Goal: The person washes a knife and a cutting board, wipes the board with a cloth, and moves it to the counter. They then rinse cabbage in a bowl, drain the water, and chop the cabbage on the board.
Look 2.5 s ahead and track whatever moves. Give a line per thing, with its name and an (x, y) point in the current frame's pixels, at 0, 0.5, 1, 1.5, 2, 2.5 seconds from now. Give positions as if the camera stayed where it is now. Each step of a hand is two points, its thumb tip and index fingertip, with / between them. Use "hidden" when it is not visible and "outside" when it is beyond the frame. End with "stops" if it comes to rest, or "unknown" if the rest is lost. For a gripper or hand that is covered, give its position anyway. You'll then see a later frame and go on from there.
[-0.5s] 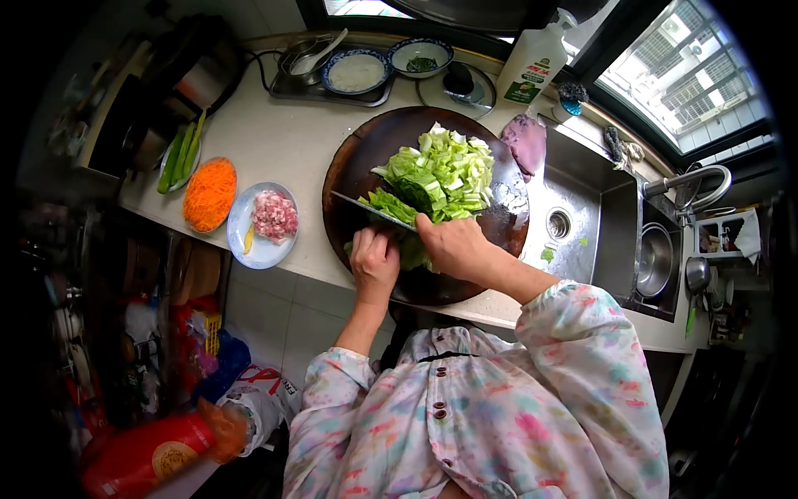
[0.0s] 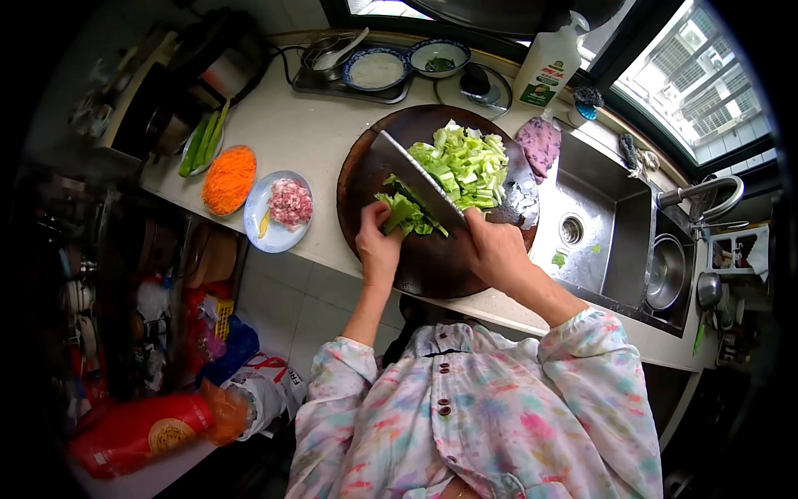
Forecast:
cleaver with wooden handle: (426, 187) (382, 206) (478, 174) (505, 156) (521, 203) (513, 208)
pile of chopped green cabbage: (446, 178) (443, 177) (450, 172) (459, 168) (452, 174) (420, 175)
left hand: (397, 224)/(385, 206) (382, 225)/(383, 221) (421, 202)/(388, 188) (414, 160)/(401, 141) (414, 168)/(403, 142) (408, 182)/(420, 151)
right hand: (462, 237)/(467, 225) (428, 239)/(426, 227) (507, 227)/(515, 220) (526, 198)/(528, 192) (525, 224)/(523, 229) (508, 236)/(528, 246)

